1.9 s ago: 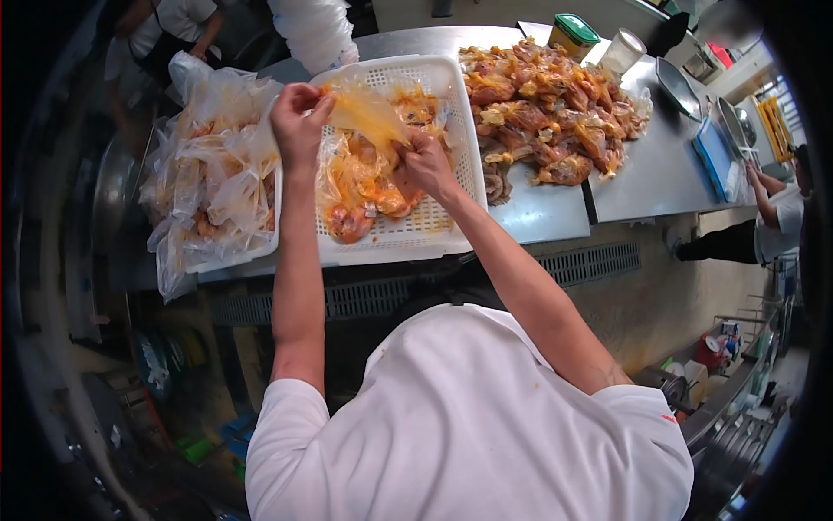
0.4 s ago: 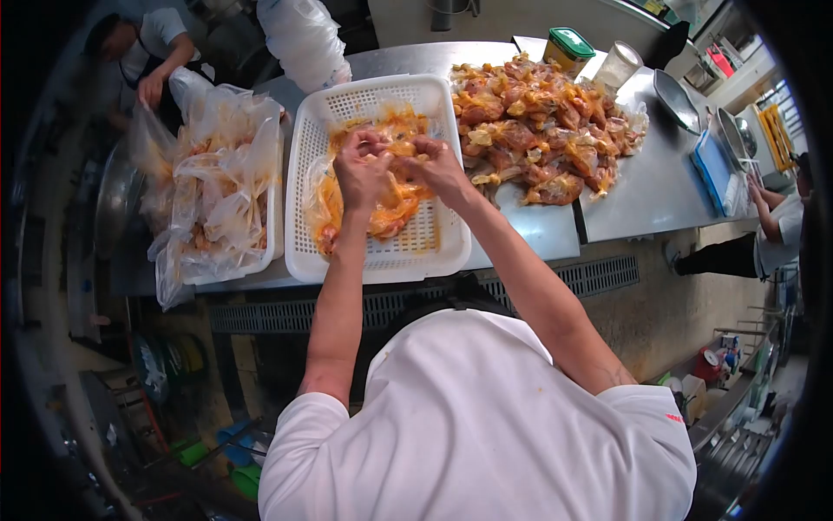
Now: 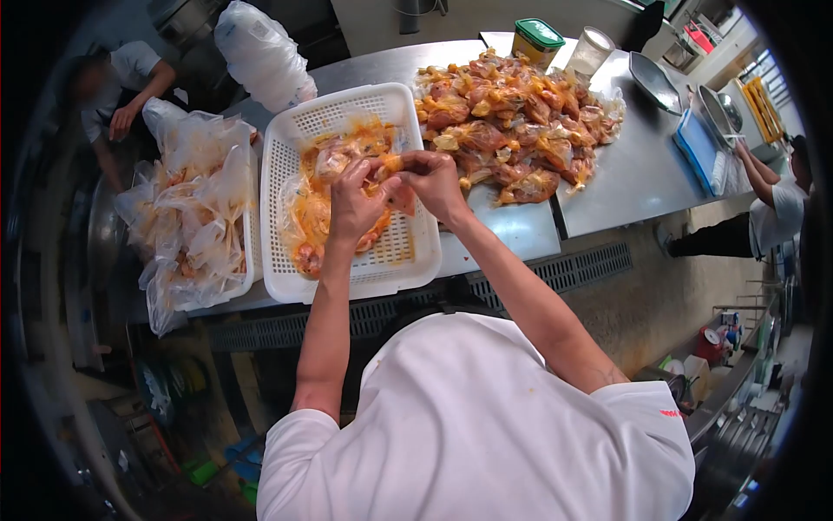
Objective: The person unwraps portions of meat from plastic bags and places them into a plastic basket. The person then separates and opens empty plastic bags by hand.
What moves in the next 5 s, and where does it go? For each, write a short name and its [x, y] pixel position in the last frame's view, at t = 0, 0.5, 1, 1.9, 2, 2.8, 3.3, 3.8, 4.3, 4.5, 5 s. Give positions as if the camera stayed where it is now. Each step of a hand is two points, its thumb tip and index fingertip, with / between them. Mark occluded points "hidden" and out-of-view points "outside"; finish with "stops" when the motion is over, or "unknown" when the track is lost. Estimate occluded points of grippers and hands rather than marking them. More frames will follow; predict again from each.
clear bag of marinated chicken: [396, 185] [502, 83] [478, 90] hidden hidden hidden hidden hidden hidden hidden hidden
clear bag of marinated chicken: [306, 247] [306, 247] [306, 247] [323, 233] [318, 228] [346, 207] [348, 199] [345, 186] [352, 195] [374, 178] [481, 94]
left hand: [387, 179]/[384, 166] [308, 174]/[299, 171] [254, 238]/[241, 226] [285, 247]/[272, 260] [287, 232]/[277, 241] [305, 184]/[279, 170] [324, 224]/[317, 216] [329, 180]/[324, 161] [342, 175]/[329, 169] [367, 173]/[361, 165] [305, 141]/[300, 139]
right hand: [391, 175]/[394, 168] [493, 77]/[495, 59] [473, 107]/[491, 69] [349, 189]/[347, 181] [332, 186]/[334, 175] [341, 200]/[338, 201] [365, 191]/[358, 184] [342, 172]/[333, 168] [351, 177]/[350, 178] [374, 173]/[380, 169] [478, 95]/[488, 80]

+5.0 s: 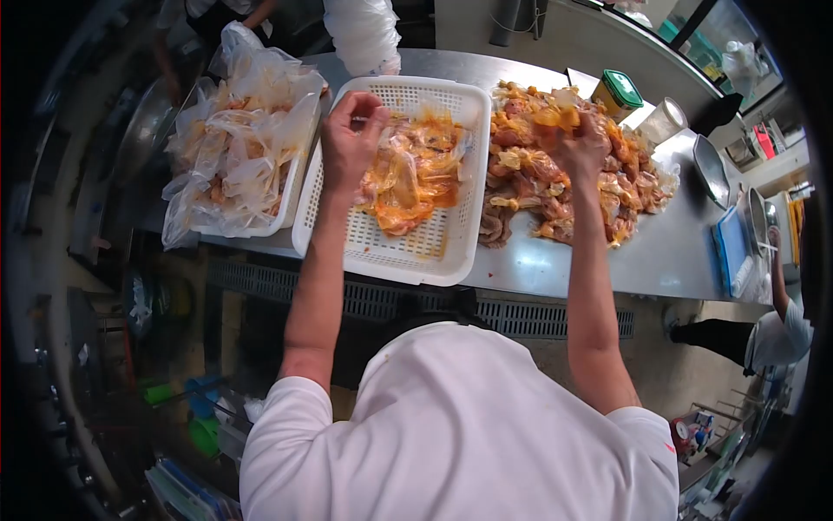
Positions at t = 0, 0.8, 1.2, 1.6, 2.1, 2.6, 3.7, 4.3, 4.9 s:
clear bag of marinated chicken: [400, 211] [394, 186] [413, 192] [428, 165] [400, 186] [373, 170] [418, 185] [460, 176] [562, 145]
left hand: [391, 111]/[385, 107] [348, 194]/[350, 187] [400, 177]/[384, 174] [421, 126]/[394, 132] [401, 175]/[415, 156] [421, 200]/[437, 191] [403, 155]/[396, 145] [499, 201]/[487, 197] [354, 177]/[353, 176]
right hand: [556, 128]/[569, 117] [430, 183]/[432, 183] [420, 156]/[423, 147] [398, 176]/[410, 138] [399, 173]/[395, 166] [388, 148]/[389, 161] [414, 164]/[409, 165] [470, 189]/[479, 175] [556, 145]/[564, 121]

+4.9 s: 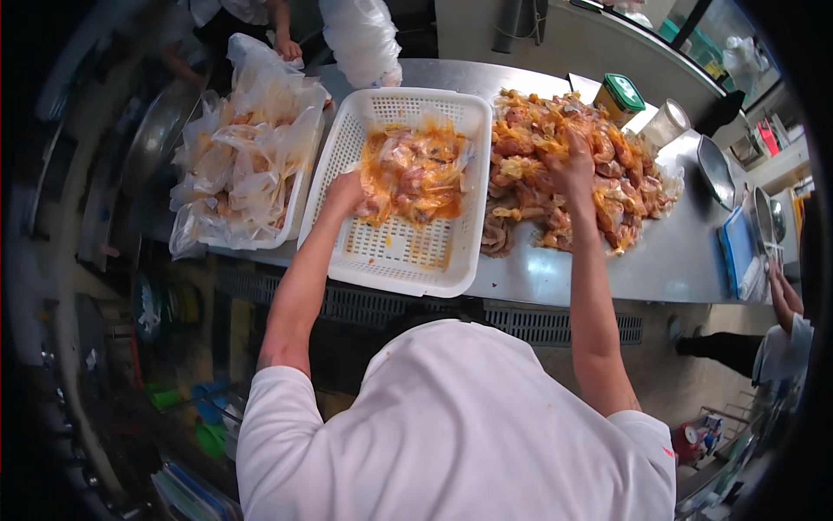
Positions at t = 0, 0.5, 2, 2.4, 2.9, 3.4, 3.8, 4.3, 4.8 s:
clear bag of marinated chicken: [371, 198] [392, 207] [411, 224] [411, 205] [407, 198] [429, 192] [455, 190] [549, 155] [594, 157]
left hand: [358, 190]/[356, 188] [352, 191]/[336, 197] [333, 144]/[342, 150] [385, 211]/[394, 197] [393, 172]/[399, 162] [424, 179]/[415, 164] [452, 189]/[448, 176] [493, 171]/[482, 166] [412, 171]/[396, 164]
right hand: [557, 153]/[564, 129] [416, 180]/[408, 166] [387, 206]/[393, 215] [411, 209]/[416, 197] [407, 177]/[406, 173] [431, 182]/[429, 178] [458, 188]/[463, 187] [561, 151]/[563, 144] [581, 161]/[589, 138]

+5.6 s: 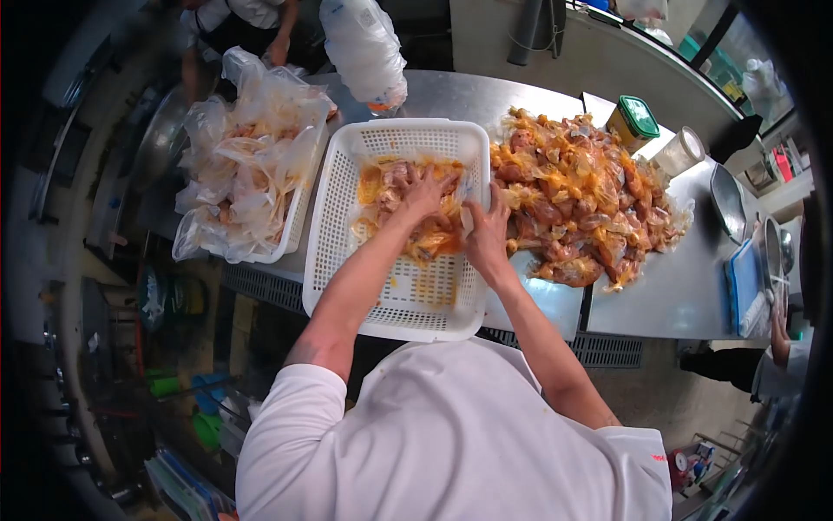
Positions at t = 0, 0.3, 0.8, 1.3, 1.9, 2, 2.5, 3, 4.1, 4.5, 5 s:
clear bag of marinated chicken: hidden hidden [412, 206] [400, 202] [395, 212] [397, 220] [409, 212] [405, 204] [408, 219] [389, 219] [370, 247]
white perforated plastic basket: [401, 227] [400, 226] [388, 228] [382, 233] stops
left hand: [445, 227]/[455, 174] [439, 221]/[447, 192] [367, 224]/[372, 198] [376, 207]/[375, 204] [361, 222]/[360, 202] [381, 230]/[369, 191] [398, 227]/[398, 219] [415, 247]/[389, 211] [394, 255]/[400, 247] [363, 258]/[349, 238] [340, 328]/[322, 328]
right hand: [470, 227]/[467, 203] [475, 227]/[468, 209] [461, 228]/[454, 209] [426, 215]/[421, 203] [441, 197]/[425, 191] [433, 205]/[419, 202] [412, 254]/[406, 178] [401, 212]/[393, 213] [407, 222]/[396, 219] [378, 246]/[369, 247] [360, 316]/[347, 308]

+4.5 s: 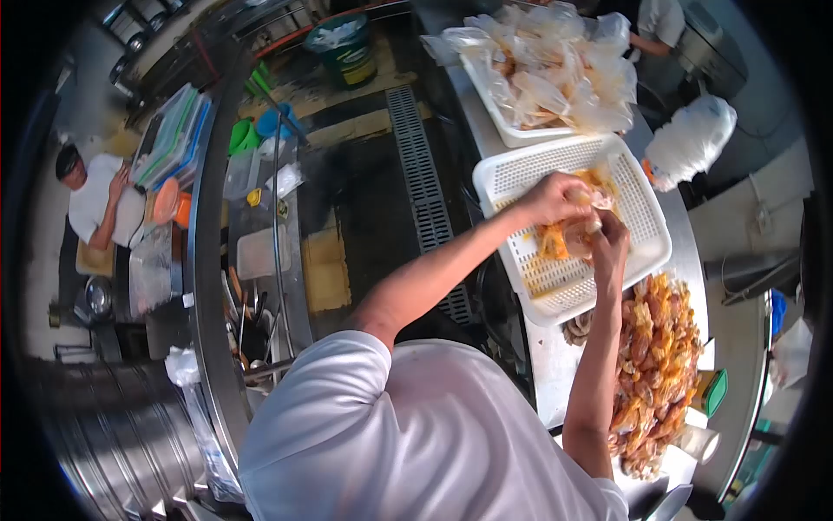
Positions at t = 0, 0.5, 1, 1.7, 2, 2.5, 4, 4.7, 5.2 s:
clear bag of marinated chicken: [588, 221] [586, 211] [594, 255] [592, 245] [599, 249] stops
bundle of white plastic bags: [182, 367] [182, 367] [182, 367] [182, 367] [182, 367] [182, 367] [159, 367] [197, 361] [232, 376]
left hand: [588, 216]/[593, 197] [534, 220]/[526, 202] [522, 292]/[514, 289] [353, 388]/[342, 379] [339, 415]/[330, 411] [313, 401]/[308, 392] [147, 369]/[143, 362] [172, 355]/[166, 357] [218, 376]/[212, 384]
right hand: [595, 224]/[589, 217] [546, 234]/[545, 219] [531, 268]/[539, 256] [516, 311]/[525, 294] [455, 348]/[456, 334] [366, 388]/[369, 371] [362, 384]/[364, 367] [268, 397]/[269, 358] [269, 374]/[270, 356]

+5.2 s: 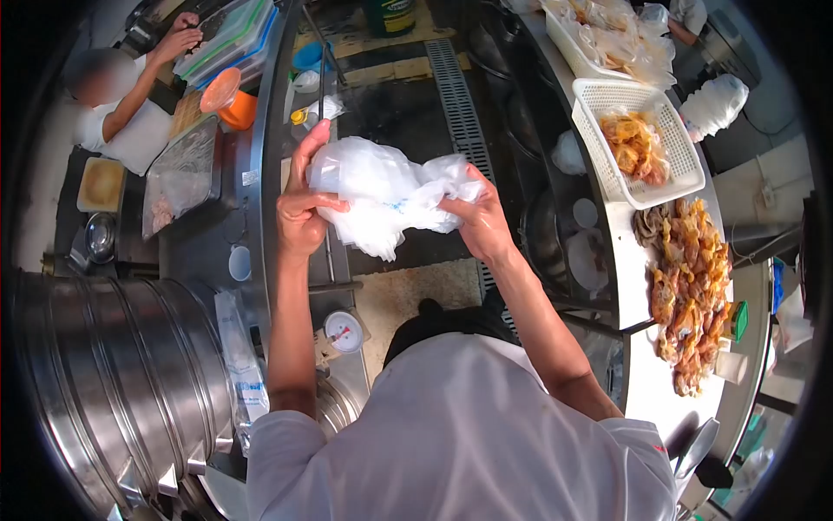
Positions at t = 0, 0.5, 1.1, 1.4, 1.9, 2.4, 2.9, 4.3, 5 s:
bundle of white plastic bags: [388, 195] [408, 190] [442, 214] [498, 212] [598, 181] [604, 148] [593, 120] [612, 146] [424, 126]
left hand: [353, 204]/[351, 206] [350, 214]/[340, 211] [384, 207]/[394, 189] [479, 207]/[479, 162] [573, 161]/[579, 143] [592, 125]/[604, 117] [590, 97]/[598, 95] [603, 120]/[613, 110] [403, 125]/[399, 116]
right hand: [437, 199]/[444, 173] [474, 175]/[454, 167] [484, 209]/[485, 196] [530, 214]/[528, 198] [629, 213]/[628, 178] [629, 174]/[630, 155] [630, 141]/[620, 136] [639, 171]/[638, 171] [570, 183]/[566, 188]

